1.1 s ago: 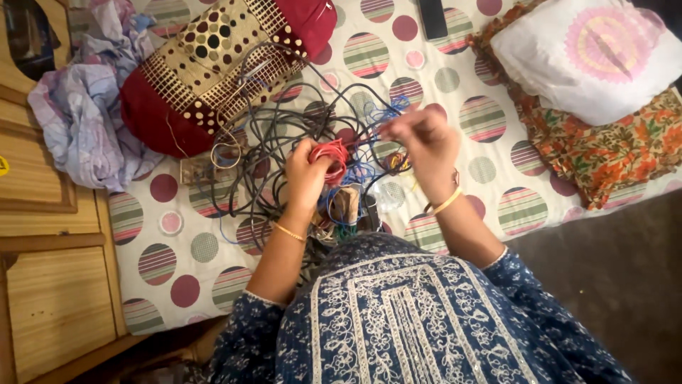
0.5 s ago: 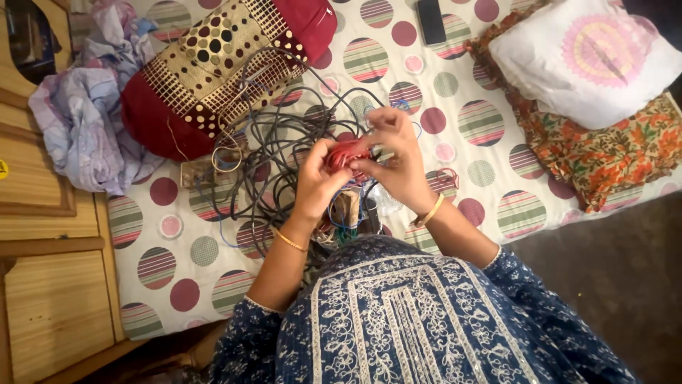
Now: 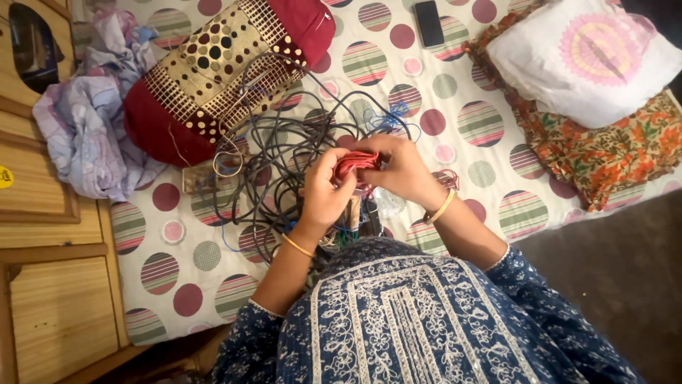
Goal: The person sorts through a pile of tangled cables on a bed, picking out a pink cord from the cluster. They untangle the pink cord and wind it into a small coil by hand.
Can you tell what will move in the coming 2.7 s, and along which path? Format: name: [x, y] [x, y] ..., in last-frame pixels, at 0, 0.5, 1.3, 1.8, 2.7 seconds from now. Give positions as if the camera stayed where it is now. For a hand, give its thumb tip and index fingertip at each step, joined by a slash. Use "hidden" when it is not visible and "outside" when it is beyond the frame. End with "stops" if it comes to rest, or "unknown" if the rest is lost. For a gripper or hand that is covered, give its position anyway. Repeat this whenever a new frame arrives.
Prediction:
coiled pink cord: [357, 164] [352, 163] [333, 167] [354, 163] [349, 139]
left hand: [354, 170]/[352, 156] [345, 164]/[341, 147] [331, 159]/[320, 150] [355, 160]/[349, 144] [351, 152]/[344, 135]
right hand: [360, 176]/[349, 148] [361, 177]/[350, 147] [382, 132]/[378, 132] [433, 100]/[432, 97] [360, 175]/[356, 166]

